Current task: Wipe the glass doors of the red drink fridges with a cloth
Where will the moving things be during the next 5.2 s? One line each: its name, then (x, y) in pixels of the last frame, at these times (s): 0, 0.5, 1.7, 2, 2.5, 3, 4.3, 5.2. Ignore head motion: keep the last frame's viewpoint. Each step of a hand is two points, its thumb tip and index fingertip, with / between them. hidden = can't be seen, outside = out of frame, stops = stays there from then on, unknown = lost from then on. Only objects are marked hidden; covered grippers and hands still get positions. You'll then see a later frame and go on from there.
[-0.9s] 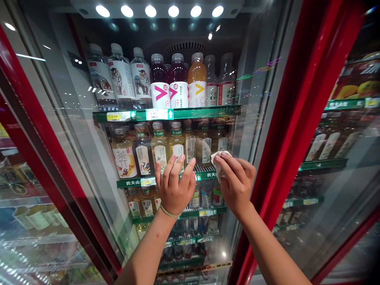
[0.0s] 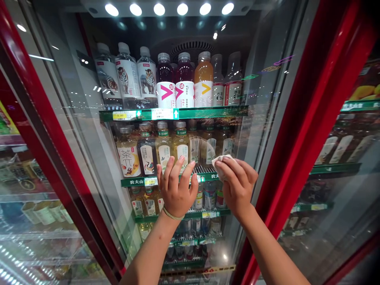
white wiping cloth: (221, 164) (208, 165) (199, 168) (197, 167) (198, 162) (198, 168) (196, 168) (193, 167)
left hand: (193, 174)/(194, 164) (189, 173)/(191, 161) (168, 174)/(170, 161) (168, 173)/(170, 162) (167, 174)/(170, 162) (167, 173)/(170, 162) (167, 174)/(170, 162) (166, 174)/(166, 161)
right hand: (220, 172)/(214, 159) (210, 173)/(204, 162) (196, 173)/(184, 163) (195, 173)/(182, 163) (196, 173)/(185, 163) (193, 174)/(181, 164) (193, 174)/(179, 164) (188, 173)/(173, 164)

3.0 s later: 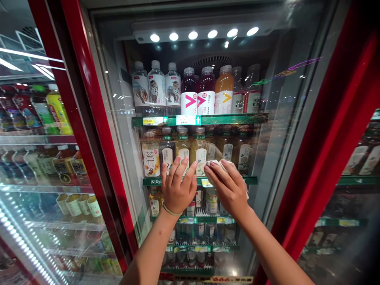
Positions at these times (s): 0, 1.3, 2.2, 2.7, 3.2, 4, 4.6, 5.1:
white wiping cloth: (223, 171) (222, 170) (218, 170) (220, 160) (211, 173) (208, 163) (193, 174) (196, 175)
left hand: (192, 175)/(196, 164) (192, 175)/(196, 164) (191, 175)/(193, 163) (188, 175)/(190, 163) (186, 175)/(188, 162) (165, 174)/(164, 163) stops
right hand: (216, 176)/(208, 166) (217, 176)/(207, 166) (211, 175)/(202, 166) (215, 172)/(205, 161) (205, 176)/(195, 165) (197, 173)/(191, 161) (187, 178)/(174, 167) (187, 178)/(173, 164)

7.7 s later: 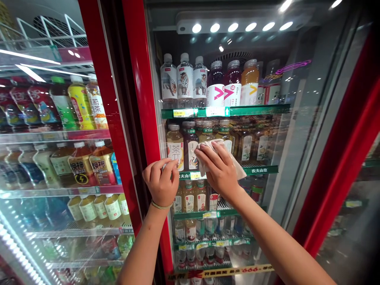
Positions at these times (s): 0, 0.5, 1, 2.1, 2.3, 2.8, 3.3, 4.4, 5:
white wiping cloth: (221, 158) (211, 159) (209, 155) (198, 168) (199, 176) (197, 181) (204, 176) (217, 178) (228, 174)
left hand: (172, 166)/(177, 161) (169, 168)/(172, 158) (160, 171)/(164, 162) (158, 173)/(160, 166) (158, 179)/(159, 172) (158, 184)/(161, 177) (158, 184)/(163, 179) (176, 179)/(182, 177) (180, 180)/(187, 176)
right hand: (208, 166)/(196, 152) (200, 165)/(184, 152) (191, 166)/(176, 153) (185, 178)/(169, 168) (182, 183)/(165, 176) (182, 188)/(168, 181) (188, 184)/(174, 176) (208, 184)/(195, 175) (216, 184)/(206, 172)

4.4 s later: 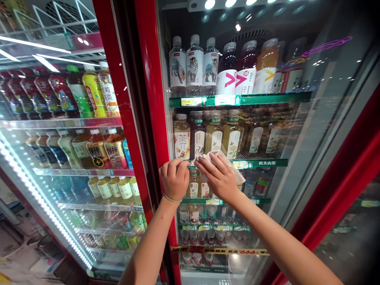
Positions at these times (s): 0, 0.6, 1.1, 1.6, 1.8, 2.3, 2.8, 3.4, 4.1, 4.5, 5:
white wiping cloth: (222, 166) (233, 163) (231, 168) (259, 167) (259, 168) (284, 169) (276, 165) (273, 160) (254, 162) (250, 164) (240, 160)
left hand: (182, 166)/(188, 164) (185, 167)/(193, 163) (195, 172)/(201, 162) (216, 175)/(221, 162) (223, 174)/(227, 161) (239, 172)/(245, 160) (238, 173)/(245, 166) (237, 173)/(243, 167) (212, 172)/(213, 166) (208, 173)/(210, 166) (202, 174)/(204, 169)
right hand: (212, 172)/(200, 162) (220, 172)/(212, 160) (222, 177)/(214, 163) (242, 174)/(239, 158) (248, 177)/(245, 160) (266, 176)/(267, 159) (264, 173)/(265, 155) (263, 167)/(261, 153) (246, 172)/(241, 155) (236, 172)/(230, 156) (227, 171)/(220, 154)

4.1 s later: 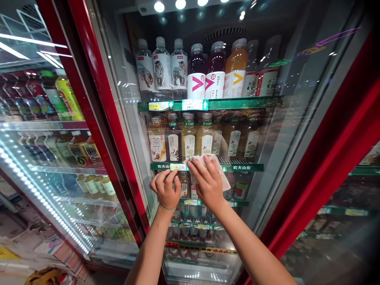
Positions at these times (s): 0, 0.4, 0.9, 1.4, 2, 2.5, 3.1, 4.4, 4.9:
white wiping cloth: (210, 170) (204, 172) (196, 168) (209, 174) (228, 173) (243, 175) (269, 174) (290, 172) (280, 181)
left hand: (175, 177)/(175, 172) (170, 178)/(171, 172) (165, 179)/(166, 174) (167, 179)/(170, 172) (192, 177)/(196, 170) (203, 175)/(209, 170) (219, 173)/(224, 167) (227, 178)/(236, 170) (228, 178)/(237, 172)
right hand: (204, 179)/(195, 164) (194, 178)/(183, 164) (186, 177)/(175, 162) (195, 178)/(183, 165) (218, 178)/(208, 164) (225, 184)/(226, 166) (252, 176)/(250, 164) (273, 182)/(280, 167) (267, 181)/(273, 167)

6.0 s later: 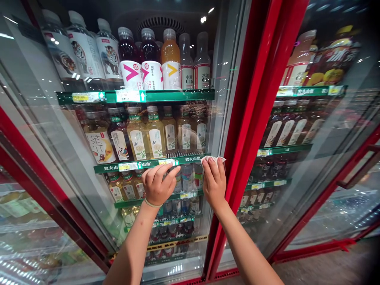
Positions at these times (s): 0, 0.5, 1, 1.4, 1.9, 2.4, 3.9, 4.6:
white wiping cloth: (214, 166) (209, 175) (215, 166) (208, 175) (212, 166) (206, 173) (206, 172) (200, 177)
right hand: (205, 176)/(202, 165) (204, 176)/(202, 165) (205, 177)/(202, 165) (204, 178)/(201, 167) (203, 176)/(199, 165) (200, 176)/(195, 165) (196, 176)/(191, 165) (192, 178)/(185, 168)

